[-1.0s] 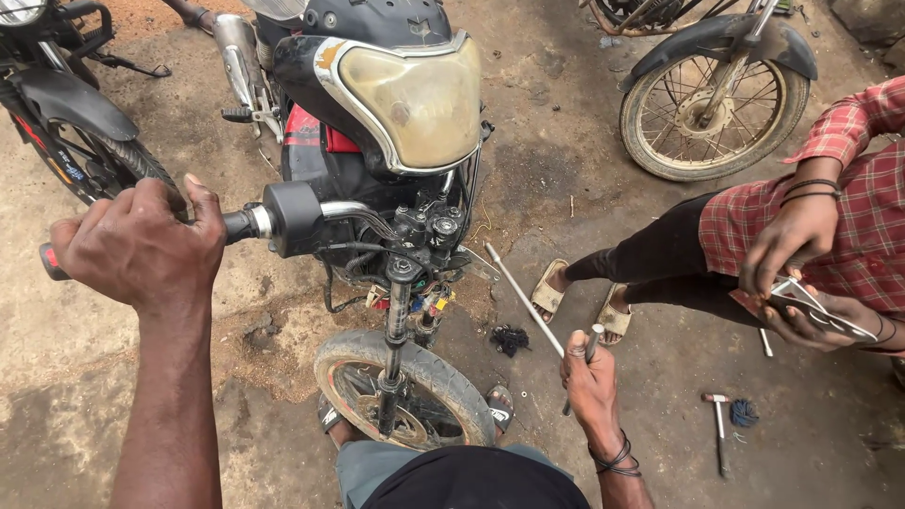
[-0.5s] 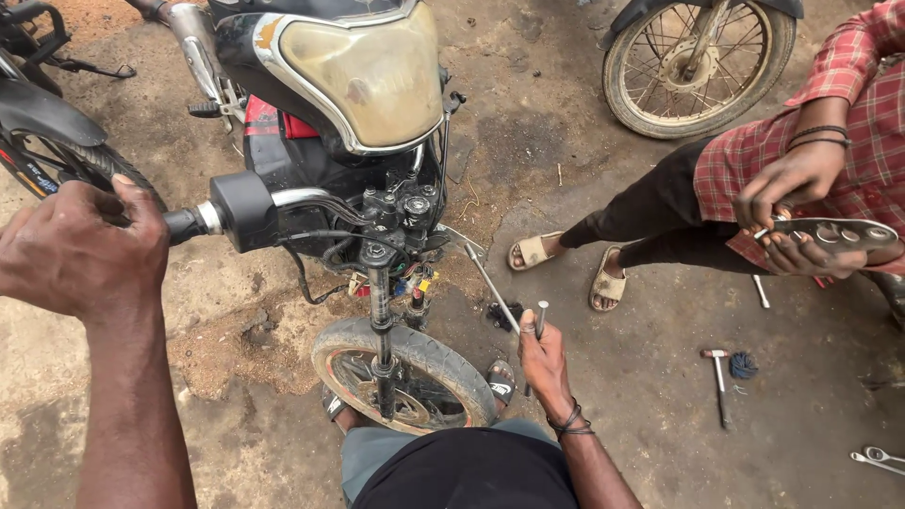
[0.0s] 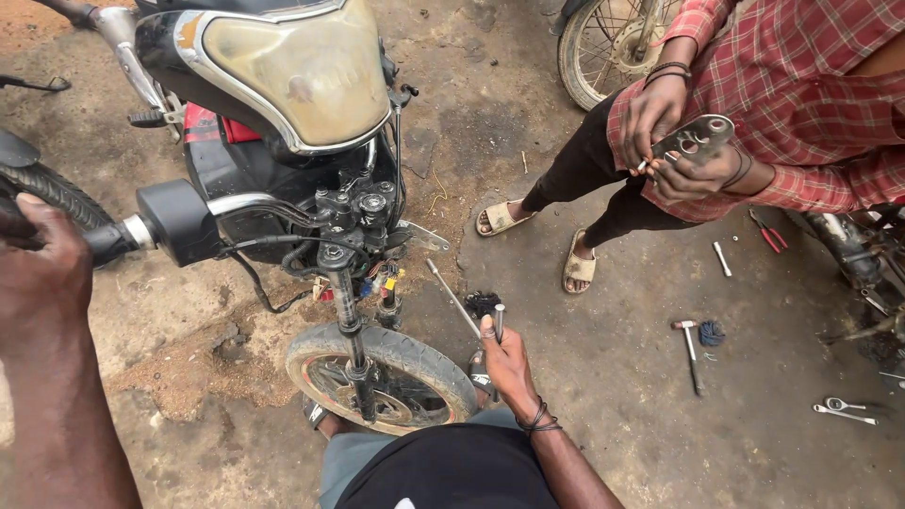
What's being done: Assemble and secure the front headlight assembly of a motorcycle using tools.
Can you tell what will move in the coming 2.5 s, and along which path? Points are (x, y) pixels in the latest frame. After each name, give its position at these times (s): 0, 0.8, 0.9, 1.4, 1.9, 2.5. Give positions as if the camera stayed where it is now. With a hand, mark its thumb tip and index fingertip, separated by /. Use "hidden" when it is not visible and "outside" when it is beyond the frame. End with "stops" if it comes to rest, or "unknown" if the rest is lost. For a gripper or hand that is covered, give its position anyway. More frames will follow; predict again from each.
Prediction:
metal T-handle socket wrench: (474, 327) (481, 336) (480, 337) (492, 338) (493, 335) (487, 321)
left hand: (31, 225)/(40, 227) (19, 222)/(25, 243) (19, 222)/(26, 242) (6, 225)/(21, 241) outside/(7, 230) outside/(7, 215)
right hand: (483, 322)/(491, 352) (492, 328)/(501, 355) (490, 330)/(500, 357) (502, 331)/(511, 357) (501, 322)/(507, 345) (498, 307)/(498, 331)

